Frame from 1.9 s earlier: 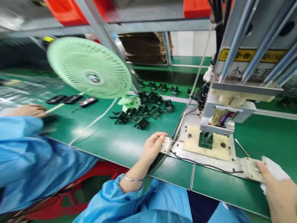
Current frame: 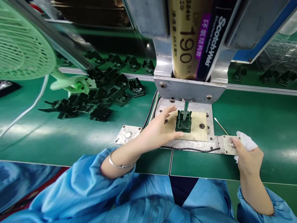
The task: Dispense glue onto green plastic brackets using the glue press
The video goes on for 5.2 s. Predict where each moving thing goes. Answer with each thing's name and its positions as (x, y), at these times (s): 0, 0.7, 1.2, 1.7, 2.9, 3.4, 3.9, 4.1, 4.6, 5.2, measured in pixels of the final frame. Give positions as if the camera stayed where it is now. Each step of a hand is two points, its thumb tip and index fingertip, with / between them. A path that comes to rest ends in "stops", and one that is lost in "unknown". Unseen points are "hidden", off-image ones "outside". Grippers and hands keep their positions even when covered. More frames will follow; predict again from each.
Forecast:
green plastic bracket: (184, 122) (166, 204) outside (189, 202) hidden hidden hidden hidden hidden hidden
green plastic bracket: hidden hidden hidden hidden hidden hidden (200, 149) (191, 152) (183, 122) (183, 123)
white wiping cloth: (246, 142) (242, 196) outside outside hidden hidden (221, 148) (219, 158) (255, 161) (246, 146)
left hand: (182, 133)/(175, 108) (180, 176)/(190, 197) (180, 222)/(200, 213) outside/(185, 190) unknown
right hand: (231, 137)/(237, 134) outside/(206, 214) outside outside (227, 73)/(230, 73) unknown

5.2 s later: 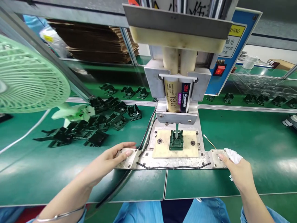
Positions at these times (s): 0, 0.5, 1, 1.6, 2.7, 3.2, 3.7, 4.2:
left hand: (133, 148)/(135, 142) (131, 146)/(134, 144) (131, 146)/(134, 144) (132, 146)/(133, 144) (134, 146)/(132, 144) (133, 147)/(132, 144) (134, 147)/(132, 144) (142, 146)/(139, 136)

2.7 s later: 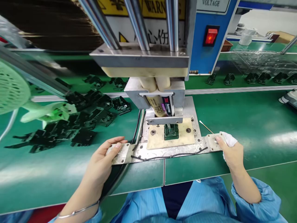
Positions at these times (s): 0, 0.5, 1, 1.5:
left hand: (124, 141)/(123, 139) (124, 142)/(124, 138) (124, 142)/(124, 139) (132, 141)/(128, 131)

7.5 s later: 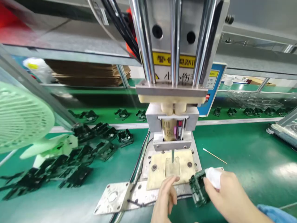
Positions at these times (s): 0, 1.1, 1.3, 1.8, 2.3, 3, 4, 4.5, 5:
green plastic bracket: (200, 188) (174, 165) stops
white wiping cloth: (214, 177) (233, 170) stops
left hand: (189, 211)/(179, 176) (140, 170)/(135, 155) (120, 183)/(123, 179) (118, 184)/(120, 180) stops
right hand: (206, 174)/(209, 188) (220, 168)/(222, 168) (217, 169)/(217, 169) (219, 170)/(221, 166) (219, 169)/(221, 166) (217, 169)/(218, 166) (218, 169)/(219, 166) (218, 169)/(220, 166) (220, 170)/(221, 167)

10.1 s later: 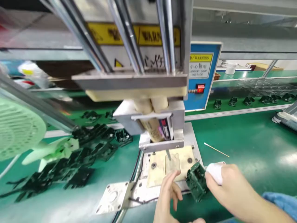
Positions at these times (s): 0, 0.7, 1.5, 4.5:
green plastic bracket: (197, 181) (173, 175) (174, 160) (174, 160)
white wiping cloth: (215, 172) (247, 185) (233, 169) (234, 166)
left hand: (196, 217)/(176, 173) (176, 176)/(172, 163) unknown
right hand: (207, 170)/(216, 187) (231, 182)/(229, 183) (219, 164)/(219, 165) (221, 165)/(221, 160)

